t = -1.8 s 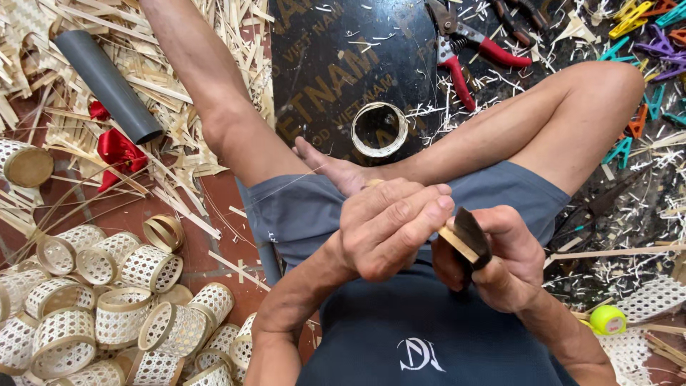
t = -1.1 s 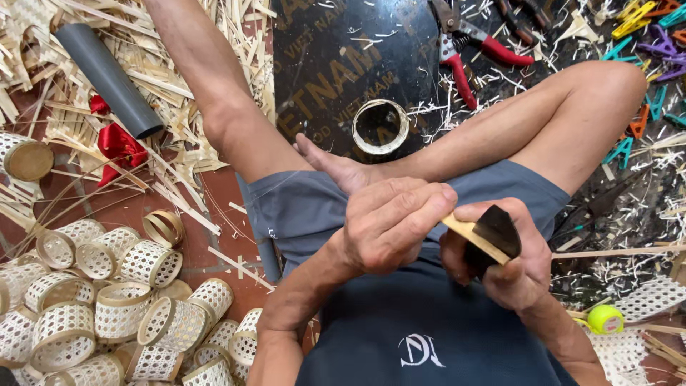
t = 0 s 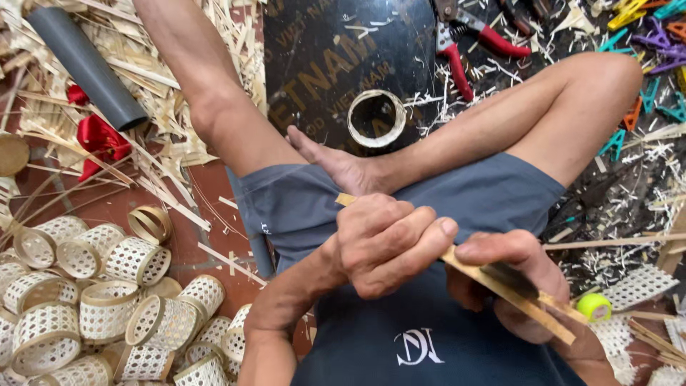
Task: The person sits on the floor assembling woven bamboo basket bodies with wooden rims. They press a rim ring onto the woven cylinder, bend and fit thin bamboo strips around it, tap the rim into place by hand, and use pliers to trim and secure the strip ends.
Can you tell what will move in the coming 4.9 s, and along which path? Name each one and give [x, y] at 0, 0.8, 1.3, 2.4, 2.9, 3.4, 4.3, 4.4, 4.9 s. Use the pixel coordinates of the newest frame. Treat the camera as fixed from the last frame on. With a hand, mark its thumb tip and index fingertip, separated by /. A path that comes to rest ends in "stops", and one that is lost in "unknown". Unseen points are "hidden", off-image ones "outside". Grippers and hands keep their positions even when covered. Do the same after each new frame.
thin bamboo strip: [456, 259] [507, 282] [568, 319] hidden [355, 31] [430, 131] [544, 136] [540, 127] [495, 60]
thin bamboo strip: [557, 306] [579, 307] [591, 304] hidden hidden hidden hidden hidden hidden
knife with dark blade and red handle: [504, 279] [467, 242] [454, 229] hidden [601, 176] stops
left hand: [432, 241]/[447, 223] [429, 224]/[437, 208] [430, 222]/[435, 202] unknown
right hand: [508, 302]/[471, 253] [489, 277]/[446, 255] [481, 256]/[436, 240] unknown

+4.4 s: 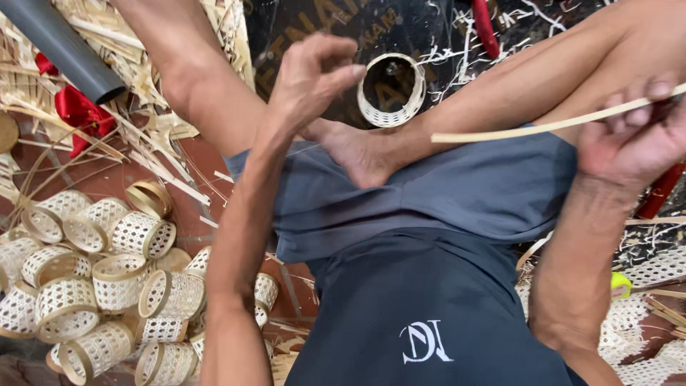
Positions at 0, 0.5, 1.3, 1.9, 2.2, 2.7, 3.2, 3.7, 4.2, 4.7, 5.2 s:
woven bamboo cylinder basket: [391, 90] [386, 91] [385, 80] [371, 83] [369, 92] [365, 100] [351, 129] [340, 98] [340, 72] [324, 86] [330, 92]
thin bamboo strip: [568, 122] [519, 29] [324, 28] stops
left hand: [361, 73]/[355, 48] [349, 82]/[352, 64] [341, 101]/[350, 80] [352, 123]/[361, 107] [359, 128]/[368, 118] [344, 128]/[351, 119] [346, 173]/[350, 152] [348, 137]/[351, 112] [365, 119]/[348, 79] [296, 60]/[302, 53] [303, 65]/[307, 57]
right hand: outside/[665, 88] [609, 14]/[579, 9] [390, 102]/[395, 94] [387, 102]/[385, 94] [401, 91]/[387, 76] [399, 117]/[403, 104] [358, 164]/[355, 128] [369, 132]/[373, 107] [364, 50]/[368, 48] [303, 72]/[296, 50] [310, 63]/[316, 60]

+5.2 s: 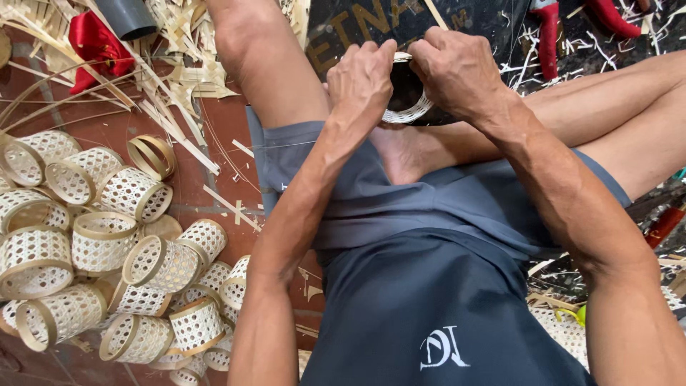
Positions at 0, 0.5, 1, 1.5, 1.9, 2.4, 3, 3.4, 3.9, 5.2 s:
woven bamboo cylinder basket: [405, 89] [402, 95] [390, 108] [393, 110] [402, 92] [410, 88] [399, 75] [411, 74] stops
thin bamboo strip: [437, 17] [437, 17] [437, 17] [437, 17] [437, 17] [437, 17] [460, 58] [477, 68] [435, 103] [443, 147]
left hand: [386, 56]/[391, 49] [386, 62]/[383, 64] [373, 77]/[371, 84] [377, 77]/[374, 81] [385, 83]/[369, 44] [382, 80]/[381, 78] [406, 37]/[404, 38] [395, 14]/outside [343, 50]/[347, 36] [317, 107]/[324, 81]
right hand: [403, 55]/[412, 54] [397, 60]/[407, 58] [393, 84]/[402, 78] [393, 81]/[405, 78] [429, 47]/[426, 38] [428, 59]/[428, 57] [501, 119]/[514, 114] [517, 152]/[520, 152] [500, 171]/[487, 179] [572, 120]/[547, 124]

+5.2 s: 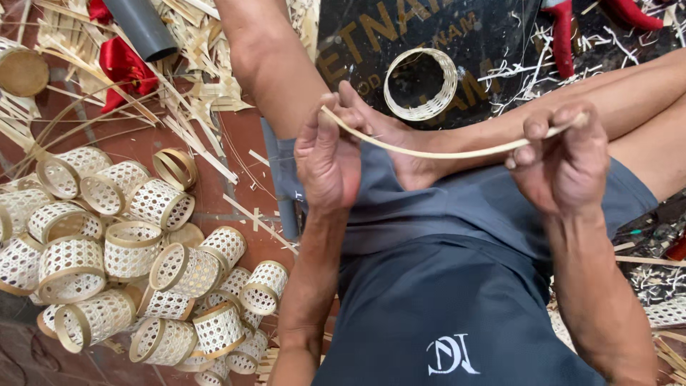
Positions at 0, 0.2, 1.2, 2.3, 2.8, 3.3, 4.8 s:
woven bamboo cylinder basket: [420, 85] [420, 85] [420, 85] [420, 85] [420, 85] [418, 68] [426, 84]
thin bamboo strip: [450, 155] [466, 143] [441, 71] [462, 29] [468, 27] [443, 26] [417, 49]
left hand: [325, 120]/[331, 94] [322, 160]/[346, 149] [421, 164]/[433, 138] [432, 121]/[447, 99] [438, 93]/[433, 94] [416, 98]/[414, 101] [399, 123]/[392, 116]
right hand: [590, 122]/[562, 127] [604, 84]/[567, 98] [489, 149]/[473, 131] [480, 115]/[483, 102] [480, 111]/[477, 100] [474, 103]/[473, 92] [440, 124]/[432, 101]

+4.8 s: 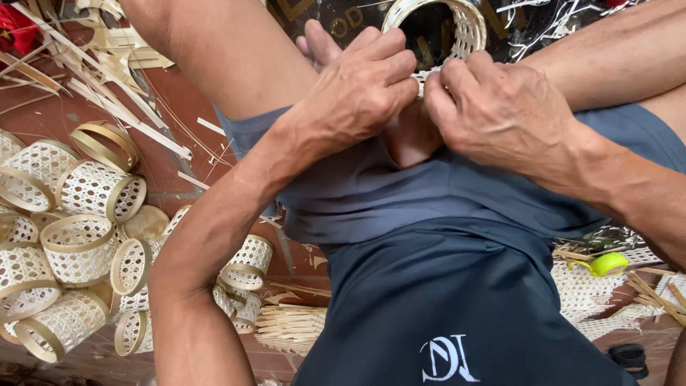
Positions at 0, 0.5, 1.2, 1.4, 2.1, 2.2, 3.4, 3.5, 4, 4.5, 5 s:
woven bamboo cylinder basket: [434, 41] [435, 37] [424, 36] [427, 38] [421, 81] [418, 88] [412, 95] [412, 95] [412, 94] [414, 107] [424, 34]
thin bamboo strip: [434, 3] [442, 8] [432, 14] [436, 16] [420, 61] [419, 67] [413, 74] [414, 77] [411, 74] [410, 57] [444, 1]
left hand: [401, 105]/[391, 95] [402, 116]/[398, 100] [395, 116]/[390, 102] [400, 120]/[395, 103] [420, 146]/[441, 118] [417, 110]/[431, 88] [398, 151]/[404, 141] [393, 155]/[399, 142] [389, 138]/[395, 132] [400, 157]/[395, 137] [419, 114]/[426, 93]
right hand: [455, 106]/[446, 75] [437, 104]/[453, 90] [440, 111]/[444, 100] [436, 115]/[440, 98] [499, 128]/[467, 95] [487, 150]/[456, 119] [462, 141]/[443, 127] [461, 142]/[442, 129] [461, 136]/[445, 124] [443, 148]/[455, 136] [452, 108]/[458, 94]

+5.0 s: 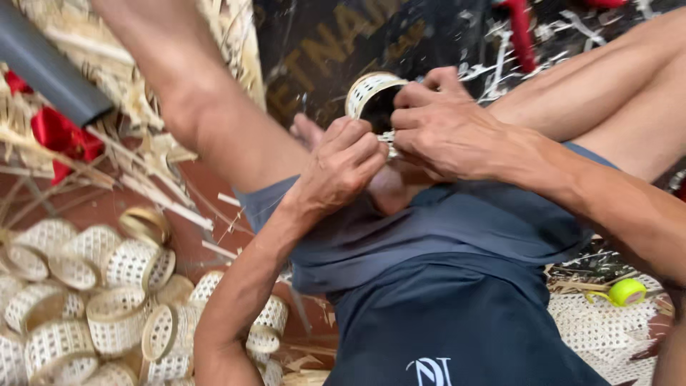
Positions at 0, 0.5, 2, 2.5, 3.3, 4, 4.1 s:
woven bamboo cylinder basket: [379, 107] [389, 112] [446, 106] stops
thin bamboo strip: [383, 87] [400, 93] [439, 73] [328, 179] [324, 87] [125, 38] [222, 70]
red-handled pruning shears: hidden outside outside outside [578, 43] [526, 99] [517, 116]
left hand: [381, 164]/[382, 148] [394, 161]/[389, 159] [364, 215]/[393, 191] [421, 259]/[445, 265] [406, 129]/[406, 117] [230, 95]/[232, 95] [276, 112]/[276, 112]
right hand: [408, 156]/[409, 146] [415, 161]/[422, 150] [545, 58]/[552, 42] [456, 56]/[449, 45] [548, 106]/[568, 56] [509, 147]/[516, 67] [502, 157]/[510, 79]

